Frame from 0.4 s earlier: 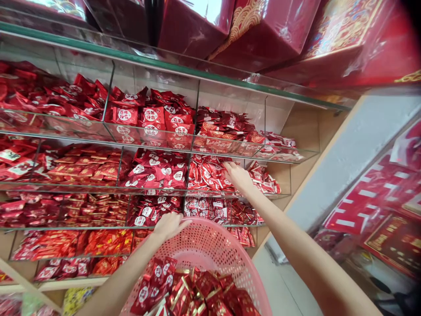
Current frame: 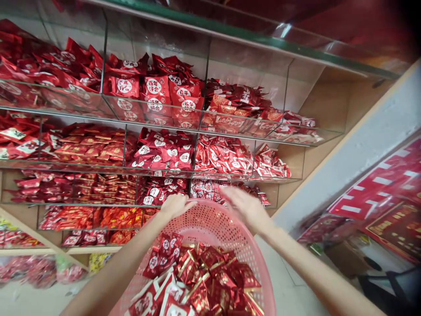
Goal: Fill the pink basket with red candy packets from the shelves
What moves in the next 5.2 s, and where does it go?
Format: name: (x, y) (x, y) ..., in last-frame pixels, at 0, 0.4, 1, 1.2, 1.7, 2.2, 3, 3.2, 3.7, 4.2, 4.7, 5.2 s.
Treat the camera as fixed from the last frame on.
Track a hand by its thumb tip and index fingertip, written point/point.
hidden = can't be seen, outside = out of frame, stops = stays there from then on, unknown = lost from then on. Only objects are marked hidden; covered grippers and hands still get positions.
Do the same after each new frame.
pink plastic basket: (197, 265) (198, 268) (197, 261) (199, 252) (199, 248) (197, 255) (198, 255) (198, 256) (195, 254) (197, 247) (198, 250) (196, 256)
pair of red and white candy packets: (226, 201) (208, 237) stops
red and white candy packet: hidden hidden hidden hidden hidden hidden (246, 160) (229, 189) (218, 235) (219, 239) stops
right hand: (230, 202)/(219, 190) (216, 239)/(202, 235) (226, 229)/(211, 223) (239, 184)/(227, 177) (239, 169)/(231, 154) (237, 169)/(228, 156) (244, 166)/(238, 149) (233, 199)/(225, 179) (226, 241)/(215, 225) (224, 212)/(223, 210) (237, 165)/(243, 165) (247, 165)/(250, 163)

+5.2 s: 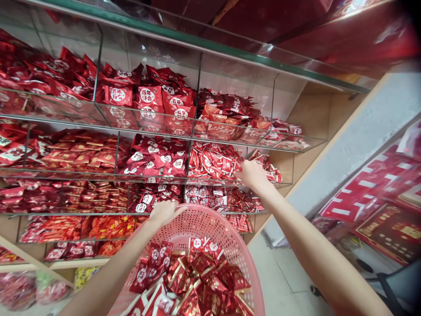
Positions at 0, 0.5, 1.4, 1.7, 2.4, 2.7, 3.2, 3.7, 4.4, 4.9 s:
pink plastic basket: (189, 266) (191, 267) (190, 262) (191, 256) (192, 256) (190, 262) (189, 267) (189, 260) stops
red and white candy packet: (239, 172) (209, 241) (203, 248) (200, 245) (200, 245) (200, 245) hidden hidden hidden hidden
red and white candy packet: hidden hidden hidden hidden (243, 165) (227, 191) (210, 243) (203, 238) stops
right hand: (240, 171)/(243, 169) (211, 235)/(211, 234) (204, 255)/(203, 243) (227, 180)/(226, 180) (251, 161)/(249, 165) (237, 185)/(235, 187) (206, 232)/(207, 235) (201, 224)/(201, 225) (222, 166)/(230, 159) (231, 163)/(233, 160)

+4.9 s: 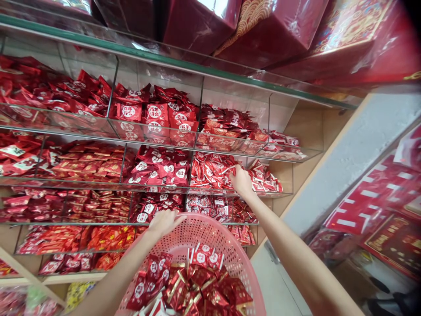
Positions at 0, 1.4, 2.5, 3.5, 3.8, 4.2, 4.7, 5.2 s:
pink plastic basket: (191, 270) (188, 276) (190, 270) (188, 281) (187, 278) (188, 277) (186, 281) (186, 277)
red and white candy packet: (232, 173) (204, 247) (203, 245) hidden hidden hidden hidden hidden
red and white candy packet: hidden hidden (226, 181) (226, 195) (223, 200) (225, 196) (212, 238) (212, 245)
right hand: (233, 173)/(234, 170) (213, 247)/(213, 249) (229, 179)/(225, 181) (240, 198)/(234, 196) (235, 199)/(231, 200) (237, 194)/(232, 194) (219, 232)/(220, 240) (224, 241)/(223, 251)

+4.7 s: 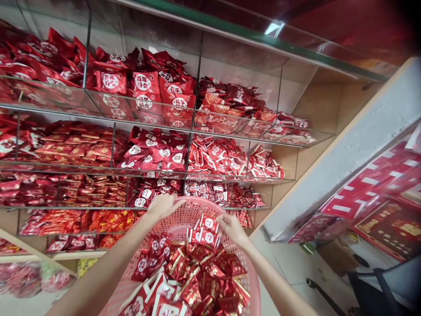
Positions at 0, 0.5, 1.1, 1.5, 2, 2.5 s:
red and white candy packet: hidden hidden hidden (232, 167) (233, 172) (213, 231)
right hand: (216, 217)/(217, 225) (221, 225)/(220, 234) (227, 160)/(238, 161) (229, 164)/(237, 163) (230, 178)/(233, 169) (216, 236)/(216, 229)

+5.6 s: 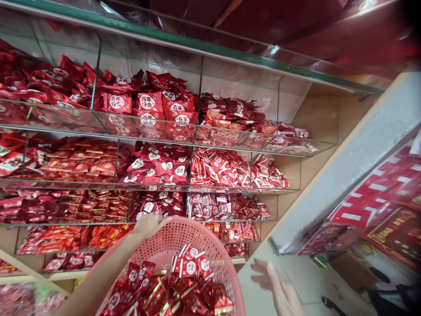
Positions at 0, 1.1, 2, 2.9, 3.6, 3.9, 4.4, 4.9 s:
pink plastic basket: (170, 272) (168, 270) (166, 280) (167, 268) (167, 275) stops
red and white candy packet: hidden (234, 172) (204, 262) (203, 263) (203, 263) hidden hidden hidden
red and white candy packet: hidden hidden hidden (213, 175) (205, 191) (199, 247) (200, 258) (199, 258)
right hand: (268, 266)/(253, 262) (237, 168)/(233, 165) (205, 253)/(201, 258) (211, 177)/(221, 176) (208, 193)/(214, 195) (196, 252)/(203, 245) (198, 261)/(202, 252) (195, 259)/(198, 252)

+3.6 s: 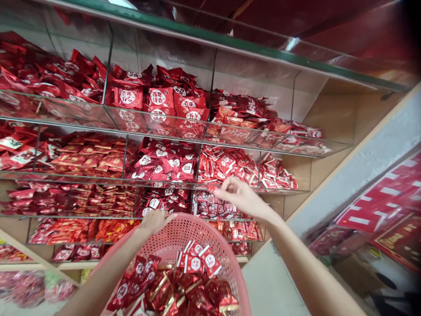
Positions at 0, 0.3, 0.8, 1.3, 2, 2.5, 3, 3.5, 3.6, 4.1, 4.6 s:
red and white candy packet: (214, 189) (205, 245) (206, 256) (204, 255) (200, 268) (200, 268) (200, 268) (200, 268) (200, 268) (200, 268) hidden
red and white candy packet: hidden hidden hidden hidden hidden hidden (225, 176) (234, 176) (223, 185) (199, 241) (189, 246)
right hand: (217, 192)/(223, 194) (202, 250)/(209, 243) (204, 259)/(208, 249) (201, 256)/(204, 249) (210, 219)/(212, 221) (217, 178)/(219, 176) (225, 176)/(221, 175) (237, 176)/(234, 176) (230, 187)/(227, 187) (201, 240)/(198, 240) (191, 246)/(191, 245)

